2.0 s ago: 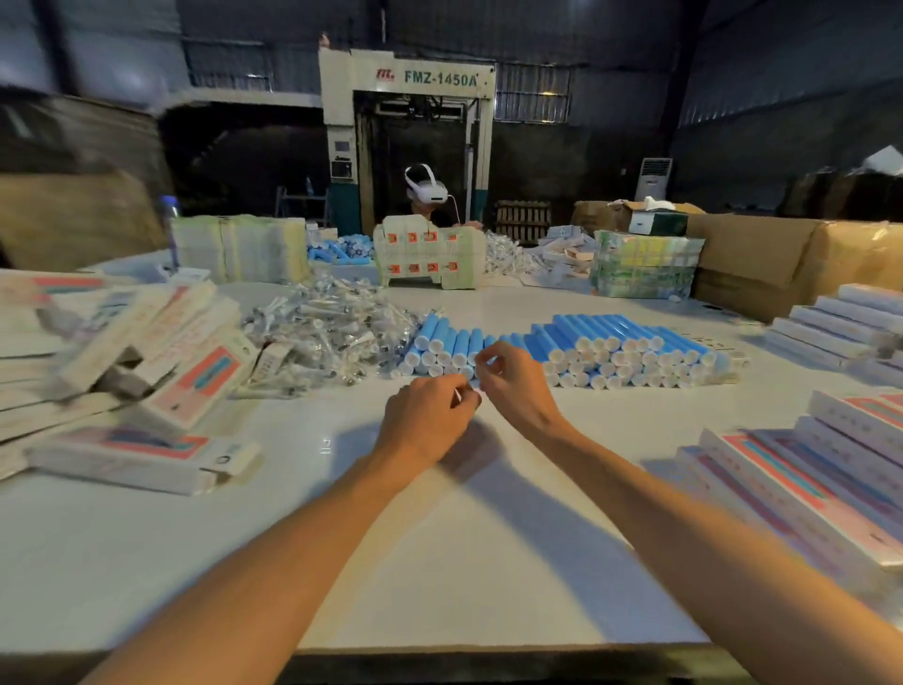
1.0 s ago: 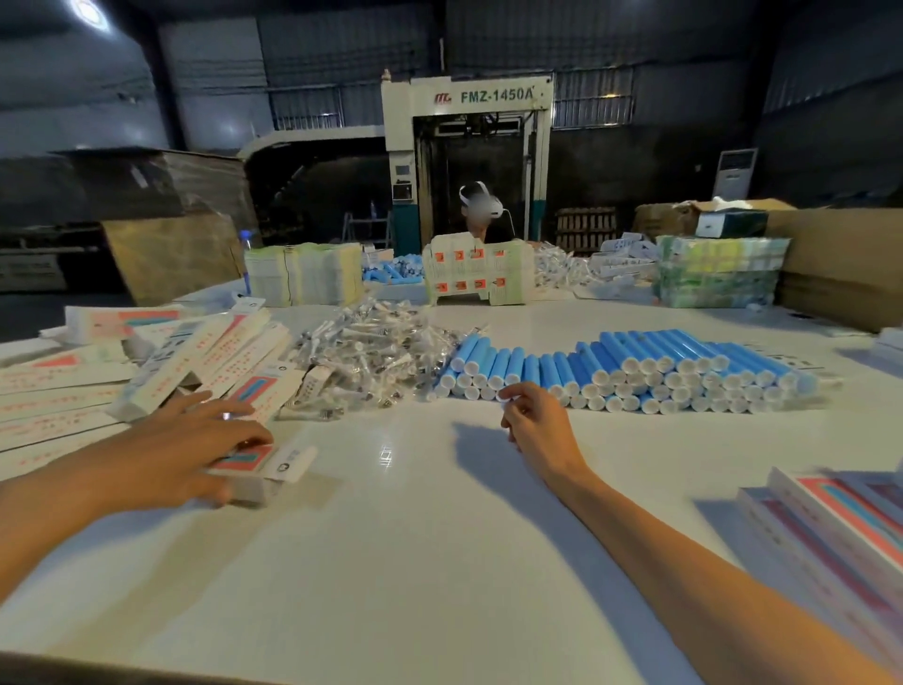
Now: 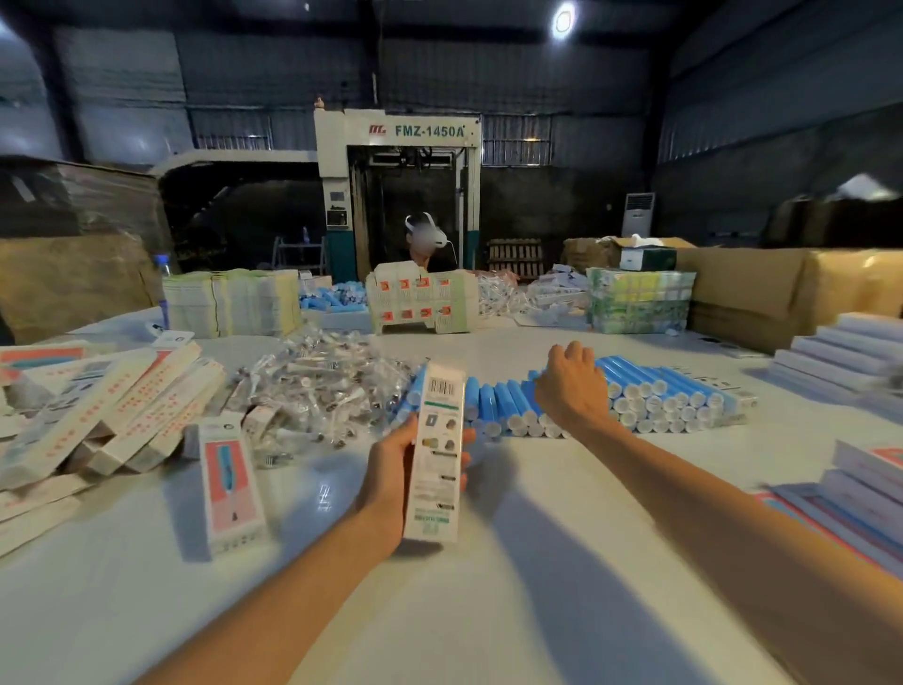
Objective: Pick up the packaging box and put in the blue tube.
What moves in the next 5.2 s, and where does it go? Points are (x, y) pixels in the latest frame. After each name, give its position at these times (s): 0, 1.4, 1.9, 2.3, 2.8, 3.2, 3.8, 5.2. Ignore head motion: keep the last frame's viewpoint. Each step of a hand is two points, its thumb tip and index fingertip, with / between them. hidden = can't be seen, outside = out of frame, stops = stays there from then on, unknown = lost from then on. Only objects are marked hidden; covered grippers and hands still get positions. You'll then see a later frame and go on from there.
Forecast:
white and pink packaging box: (436, 455) (419, 451) (426, 446) (448, 456) (458, 453) (451, 450) (305, 430) (414, 461)
blue tube: hidden (535, 372) (518, 330) (493, 324) (482, 337) (466, 353) hidden hidden
left hand: (418, 408)/(461, 415) (452, 415)/(454, 405) (445, 413)/(435, 407) (463, 421)/(455, 419) (471, 426)/(460, 420) (462, 424)/(457, 419) (316, 399)/(308, 410) (437, 430)/(450, 427)
right hand: (550, 374)/(555, 365) (553, 390)/(559, 363) (500, 338)/(524, 327) (471, 335)/(545, 270) (464, 367)/(492, 296) (463, 371)/(467, 345) (431, 409)/(412, 388) (495, 383)/(486, 369)

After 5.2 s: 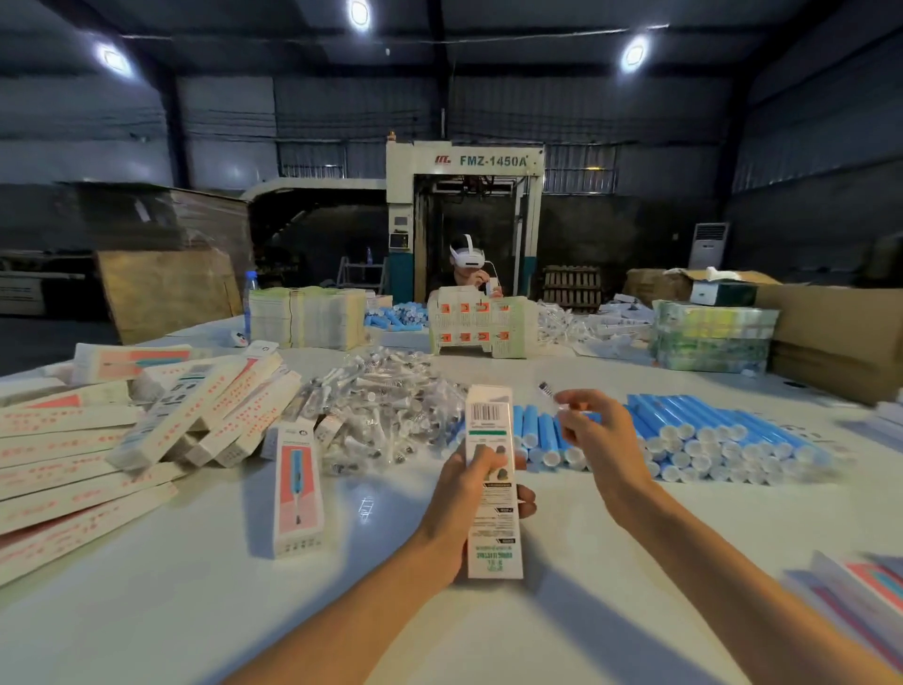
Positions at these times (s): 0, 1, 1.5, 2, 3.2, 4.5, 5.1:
white and pink packaging box: (492, 487) (514, 498) (510, 495) (503, 491) (514, 508) (505, 503) (501, 506)
small brush head in clear wrapper: (555, 395) (532, 386) hidden hidden hidden hidden hidden
left hand: (502, 458)/(515, 456) (534, 473)/(531, 445) (531, 472)/(528, 447) (542, 487)/(496, 390) (549, 510)/(532, 414) (539, 500)/(507, 407) (538, 493)/(505, 405)
right hand: (562, 415)/(553, 401) (530, 366)/(541, 366) (545, 396)/(545, 380) (521, 450)/(525, 406) (558, 407)/(551, 412) (539, 435)/(527, 412) (531, 434)/(527, 418)

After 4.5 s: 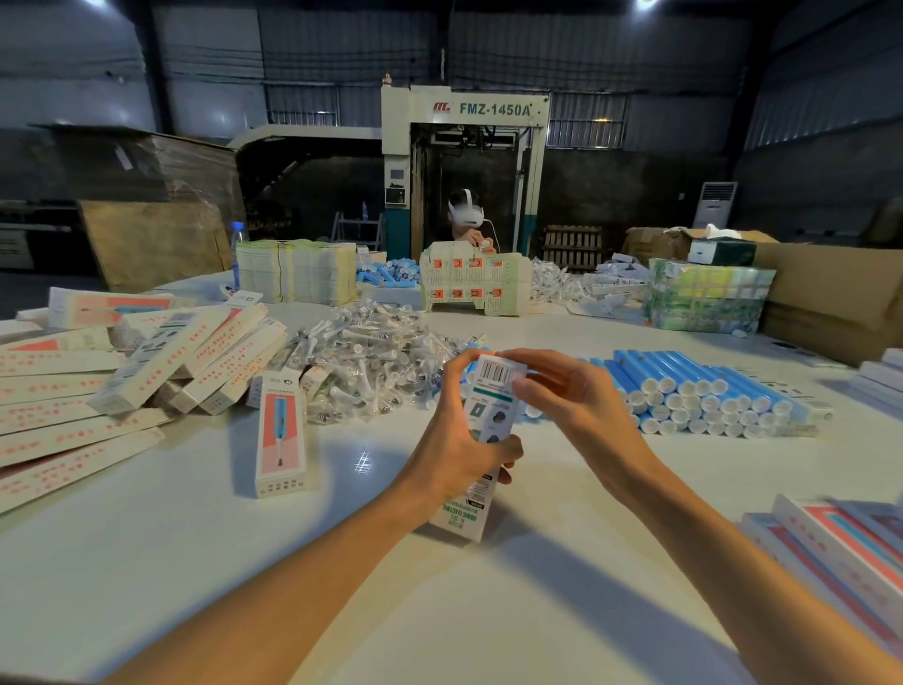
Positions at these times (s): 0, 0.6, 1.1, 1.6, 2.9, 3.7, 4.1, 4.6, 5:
white and pink packaging box: (480, 446) (476, 449) (463, 429) (678, 393) hidden hidden hidden hidden hidden
white and pink packaging box: (281, 435) (281, 435) (281, 435) (281, 435) (281, 435) (277, 443) (392, 378) (403, 411) (412, 410)
left hand: (514, 444)/(486, 355) (514, 438)/(484, 352) (481, 388)/(437, 354) (528, 430)/(541, 436) (487, 457)/(495, 449) (312, 430)/(254, 354) (392, 346)/(396, 342) (421, 379)/(415, 373) (433, 379)/(436, 372)
right hand: (515, 382)/(504, 358) (508, 381)/(504, 364) (481, 392)/(449, 397) (683, 397)/(674, 372) (507, 408)/(511, 423) (501, 429)/(485, 427) (505, 425)/(492, 418) (476, 349)/(485, 342) (471, 362)/(478, 350)

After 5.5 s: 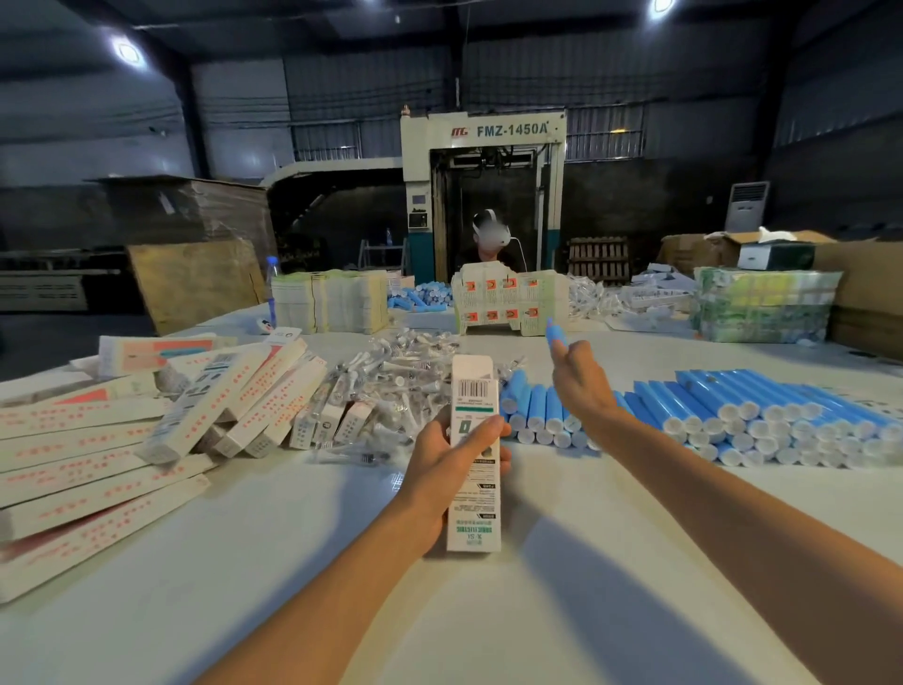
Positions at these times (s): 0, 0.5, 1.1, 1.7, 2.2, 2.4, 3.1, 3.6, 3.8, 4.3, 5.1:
white and pink packaging box: (476, 456) (495, 471) (438, 459) (379, 448) (425, 444) (491, 476) (523, 493) (551, 495) (572, 487) (590, 491) (593, 514)
blue tube: (559, 350) (532, 321) hidden hidden hidden hidden hidden hidden hidden hidden hidden
small brush head in clear wrapper: hidden hidden hidden hidden (540, 367) (587, 323) (515, 380) hidden hidden hidden hidden
left hand: (501, 421)/(494, 415) (524, 432)/(506, 418) (454, 413)/(445, 406) (388, 406)/(380, 407) (445, 402)/(435, 396) (517, 429)/(506, 418) (552, 439)/(531, 425) (564, 442)/(510, 382) (577, 443)/(540, 375) (608, 471)/(568, 397) (615, 493)/(579, 402)
right hand: (556, 345)/(559, 360) (534, 302)/(562, 267) (490, 375)/(484, 365) (432, 456)/(414, 433) (535, 364)/(534, 351) (601, 306)/(589, 308) (496, 364)/(508, 367) (563, 426)/(560, 388) (574, 421)/(566, 387) (608, 390)/(604, 376) (610, 396)/(606, 394)

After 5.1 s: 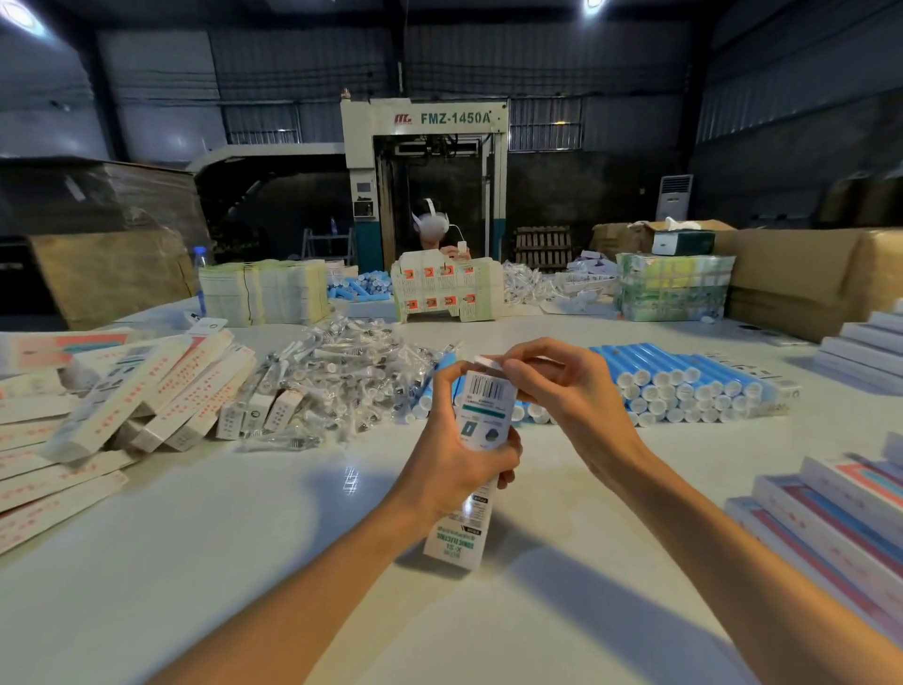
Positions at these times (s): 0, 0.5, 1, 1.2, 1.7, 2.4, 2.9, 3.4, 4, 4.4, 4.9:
white and pink packaging box: (473, 465) (471, 467) (471, 470) (466, 467) (456, 473) (451, 475) (448, 454) (495, 431) outside outside outside
left hand: (514, 453)/(483, 374) (513, 456)/(474, 370) (516, 445)/(483, 370) (510, 444)/(480, 369) (501, 439)/(463, 375) (501, 439)/(463, 376) (454, 395)/(422, 383) (427, 394)/(481, 421) (530, 510)/(543, 500) (513, 512)/(526, 505) (525, 515)/(544, 507)
right hand: (507, 367)/(503, 365) (508, 377)/(505, 378) (516, 382)/(496, 378) (504, 380)/(492, 371) (482, 400)/(483, 370) (479, 398)/(475, 378) (456, 416)/(427, 415) (477, 405)/(479, 398) outside outside outside

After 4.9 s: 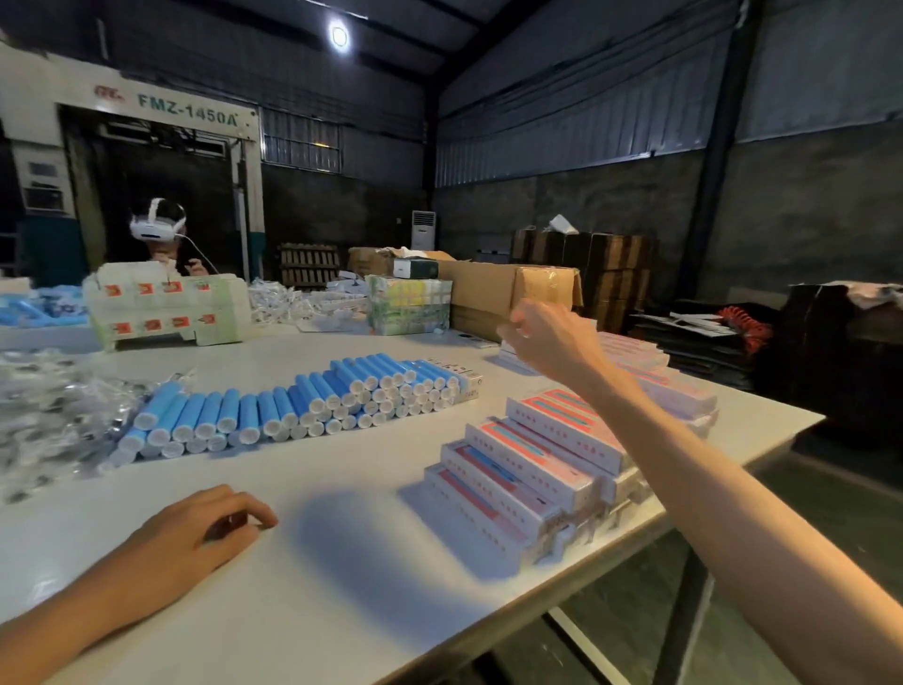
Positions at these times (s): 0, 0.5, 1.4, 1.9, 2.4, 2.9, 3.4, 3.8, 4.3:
white and pink packaging box: outside outside outside outside (50, 446) outside (40, 462) (61, 479) (61, 481)
blue tube: hidden hidden hidden hidden hidden (299, 387) (284, 383) (213, 307) (151, 329)
left hand: (251, 534)/(271, 520) (177, 502)/(176, 502) outside outside (148, 406)/(102, 397) (99, 408)/(40, 405) (90, 423)/(92, 411) (143, 438)/(141, 429) (156, 433)/(146, 423)
right hand: (501, 321)/(513, 328) (178, 454)/(187, 473) (157, 474)/(145, 494) (156, 474)/(141, 496) (176, 456)/(166, 470) (305, 392)/(306, 385) (294, 397)/(303, 385) (212, 303)/(191, 320) (128, 338)/(171, 258)

